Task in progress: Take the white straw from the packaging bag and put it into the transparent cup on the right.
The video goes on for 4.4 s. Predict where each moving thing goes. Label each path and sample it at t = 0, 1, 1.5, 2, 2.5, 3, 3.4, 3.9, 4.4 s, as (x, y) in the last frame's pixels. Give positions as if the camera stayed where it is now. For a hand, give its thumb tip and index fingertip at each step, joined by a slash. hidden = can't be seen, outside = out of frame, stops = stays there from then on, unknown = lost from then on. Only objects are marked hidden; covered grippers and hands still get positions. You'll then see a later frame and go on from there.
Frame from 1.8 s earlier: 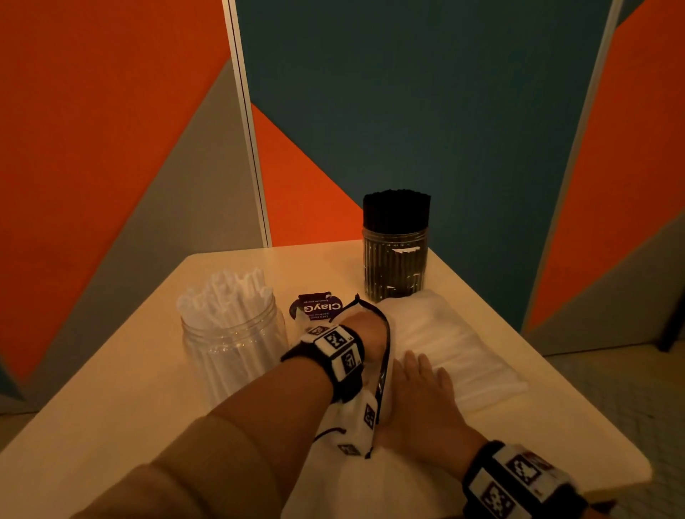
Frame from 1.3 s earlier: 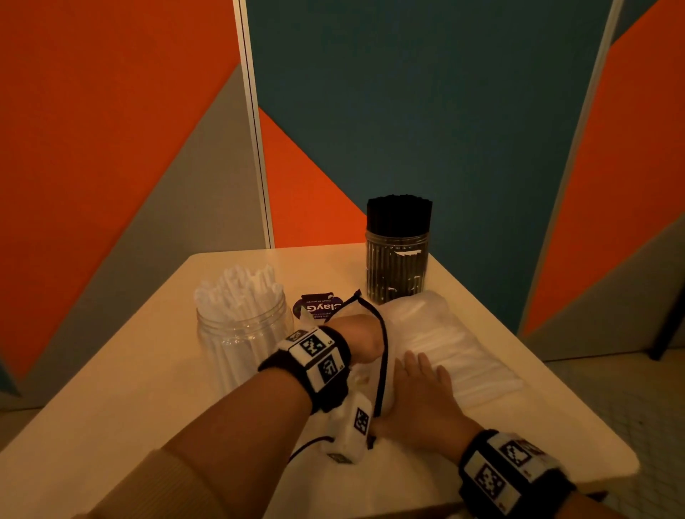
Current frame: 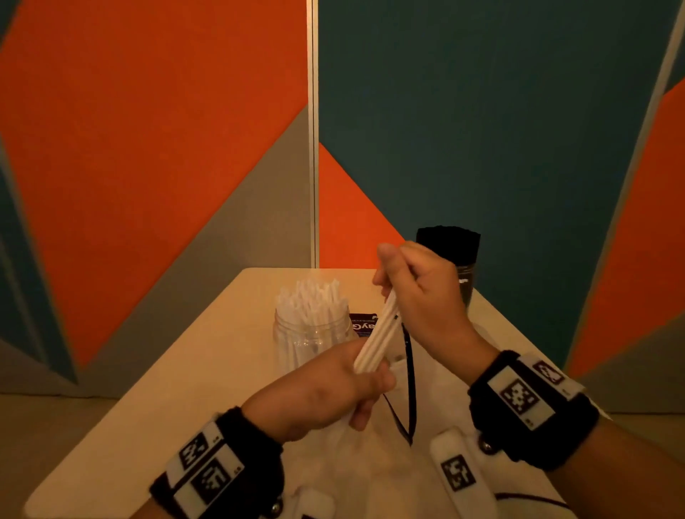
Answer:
bunch of white straws: (374, 351) (276, 255) (274, 240) (308, 296) hidden hidden hidden hidden hidden
translucent packaging bag with black zipper: (455, 401) (455, 401) (455, 401) (455, 401) (455, 401) (455, 401) (455, 401) (455, 401) (474, 384)
left hand: (394, 375)/(385, 379) (305, 243)/(310, 246) (293, 221)/(298, 226) (321, 290)/(323, 281) (334, 251)/(336, 235) (318, 284)/(290, 263) (344, 298)/(331, 266) (329, 273)/(327, 252) (387, 378)/(387, 388)
right hand: (385, 244)/(375, 281) (298, 325)/(305, 276) (313, 303)/(315, 271) (322, 294)/(316, 275) (321, 296)/(319, 273) (319, 309)/(339, 270) (316, 343)/(338, 276) (335, 327)/(358, 259) (385, 457)/(426, 379)

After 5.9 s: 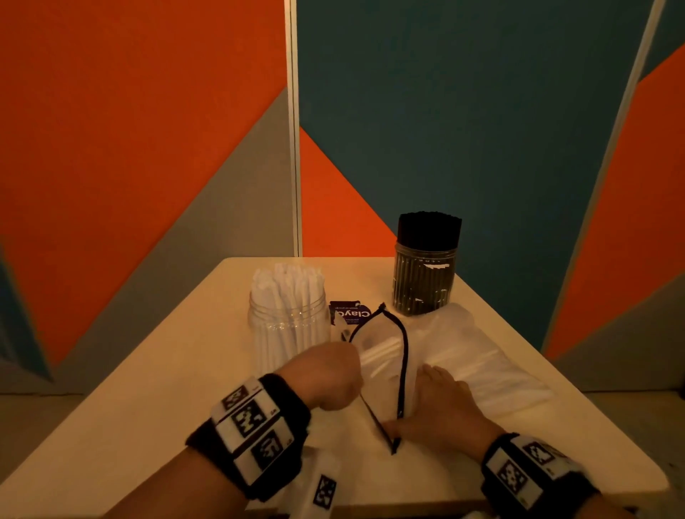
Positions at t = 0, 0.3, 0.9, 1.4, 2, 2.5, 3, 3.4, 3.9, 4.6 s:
bunch of white straws: (372, 355) (332, 349) (354, 362) (346, 342) (388, 295) (406, 266) (365, 226) (342, 224) (314, 251) hidden
translucent packaging bag with black zipper: (455, 364) (449, 366) (423, 311) stops
left hand: (359, 374)/(351, 371) (317, 377)/(307, 373) (340, 389)/(333, 388) (330, 401)/(336, 386) (318, 296)/(355, 321) (344, 293)/(373, 307) (310, 286)/(293, 251) (306, 260)/(286, 271) (292, 252)/(293, 263) (347, 279)/(355, 262)
right hand: (373, 426)/(412, 370) (371, 416)/(408, 371) (368, 328)/(351, 354) (324, 311)/(318, 329) (371, 247)/(377, 270) (377, 245)/(380, 272) (339, 203)/(340, 225) (309, 214)/(311, 238) (284, 269)/(286, 258) (294, 327)/(307, 290)

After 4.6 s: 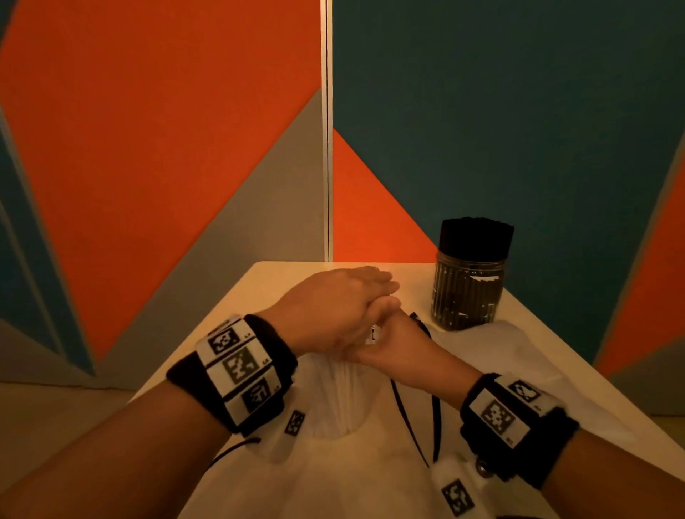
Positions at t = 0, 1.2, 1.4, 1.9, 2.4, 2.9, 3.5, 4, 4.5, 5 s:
bunch of white straws: hidden hidden hidden hidden hidden (367, 383) (409, 372) (386, 352) (298, 244) (323, 246)
translucent packaging bag with black zipper: (503, 369) (522, 396) (524, 394) (531, 392) (521, 394) (516, 395) (522, 378) stops
left hand: (393, 297)/(401, 277) (442, 375)/(445, 376) (452, 374)/(447, 380) (462, 388)/(451, 383) (434, 393)/(431, 388) (347, 426)/(341, 422) (395, 416)/(383, 415) (410, 370)/(409, 377) (329, 232)/(332, 230) (347, 256)/(339, 272)
right hand: (333, 348)/(345, 306) (429, 477)/(466, 385) (434, 473)/(468, 384) (435, 477)/(467, 385) (430, 477)/(463, 388) (427, 456)/(450, 386) (484, 270)/(444, 287) (408, 253)/(387, 248) (321, 358)/(357, 277) (319, 352)/(338, 301)

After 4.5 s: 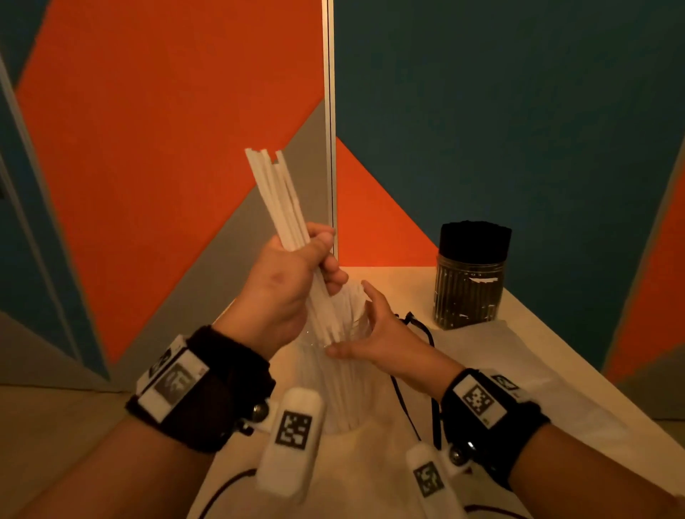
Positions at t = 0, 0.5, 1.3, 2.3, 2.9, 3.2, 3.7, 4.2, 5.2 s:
bunch of white straws: (300, 248) (324, 250) (326, 279) hidden hidden hidden hidden hidden hidden
translucent packaging bag with black zipper: (508, 369) (508, 369) (508, 369) (508, 369) (508, 369) (508, 369) (517, 393) (520, 392) (511, 391)
left hand: (329, 237)/(332, 235) (347, 260)/(340, 275) (354, 284)/(353, 269) (347, 281)/(351, 281) (372, 296)/(364, 260) (401, 300)/(412, 298) (432, 373)/(434, 388) (446, 384)/(438, 385) (408, 399)/(395, 394)
right hand: (323, 356)/(358, 280) (321, 349)/(339, 302) (324, 347)/(343, 302) (326, 349)/(345, 299) (333, 355)/(349, 301) (400, 415)/(449, 343) (417, 471)/(461, 391) (429, 469)/(463, 386) (424, 470)/(458, 396)

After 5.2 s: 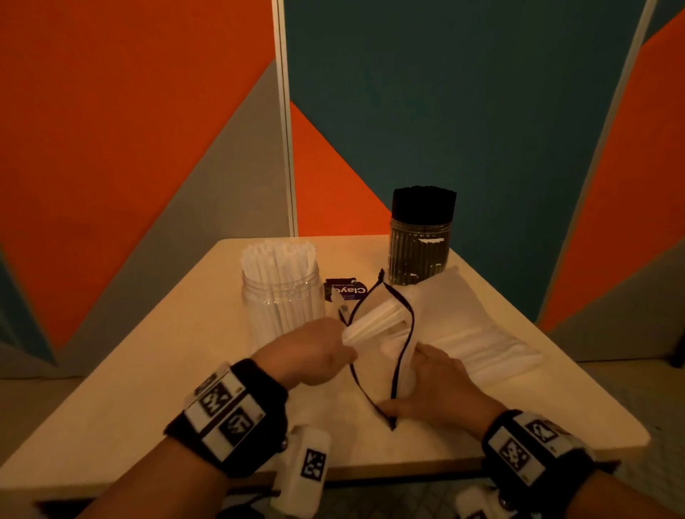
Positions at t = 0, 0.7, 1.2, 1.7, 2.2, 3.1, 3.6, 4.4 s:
bunch of white straws: (366, 327) (350, 348) (325, 317) (253, 271) (240, 196) (271, 251) hidden hidden
translucent packaging bag with black zipper: (449, 334) (436, 309) (436, 309) (436, 309) (436, 309) (436, 309) (436, 309) (450, 338)
left hand: (358, 345)/(347, 343) (345, 391)/(338, 392) (356, 328)/(351, 335) (284, 271)/(286, 274) (267, 188)/(268, 197) (287, 225)/(258, 195) (299, 266)/(301, 248) (360, 322)/(367, 328)
right hand: (373, 406)/(406, 343) (427, 250)/(412, 239) (300, 219)/(296, 237) (276, 297)/(319, 232) (272, 304)/(294, 255) (271, 287)/(291, 255) (278, 289)/(291, 255) (358, 411)/(407, 342)

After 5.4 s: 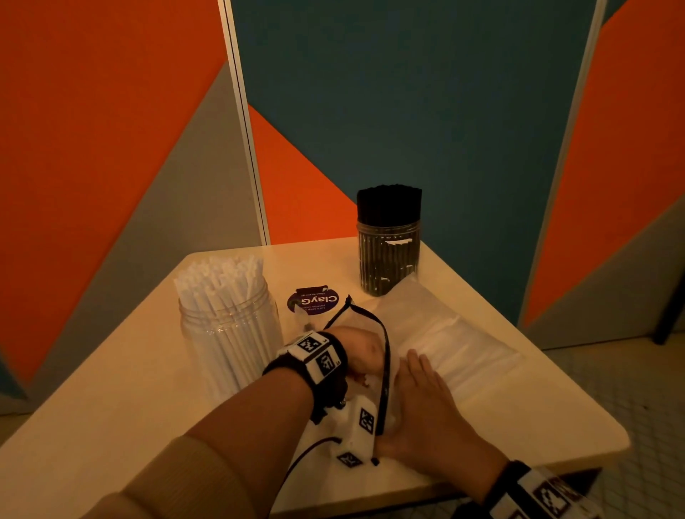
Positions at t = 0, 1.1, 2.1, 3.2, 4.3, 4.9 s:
bunch of white straws: hidden (352, 345) (280, 366) (131, 218) hidden hidden
translucent packaging bag with black zipper: (428, 345) (422, 343) (389, 319) stops
left hand: (381, 370)/(378, 382) (356, 362)/(348, 367) (285, 417)/(267, 428) (174, 218)/(185, 221) (195, 217)/(196, 163) (242, 291)/(222, 235)
right hand: (350, 441)/(400, 347) (351, 447)/(392, 349) (311, 222)/(310, 276) (225, 279)/(231, 239) (211, 292)/(221, 243) (234, 271)/(238, 234)

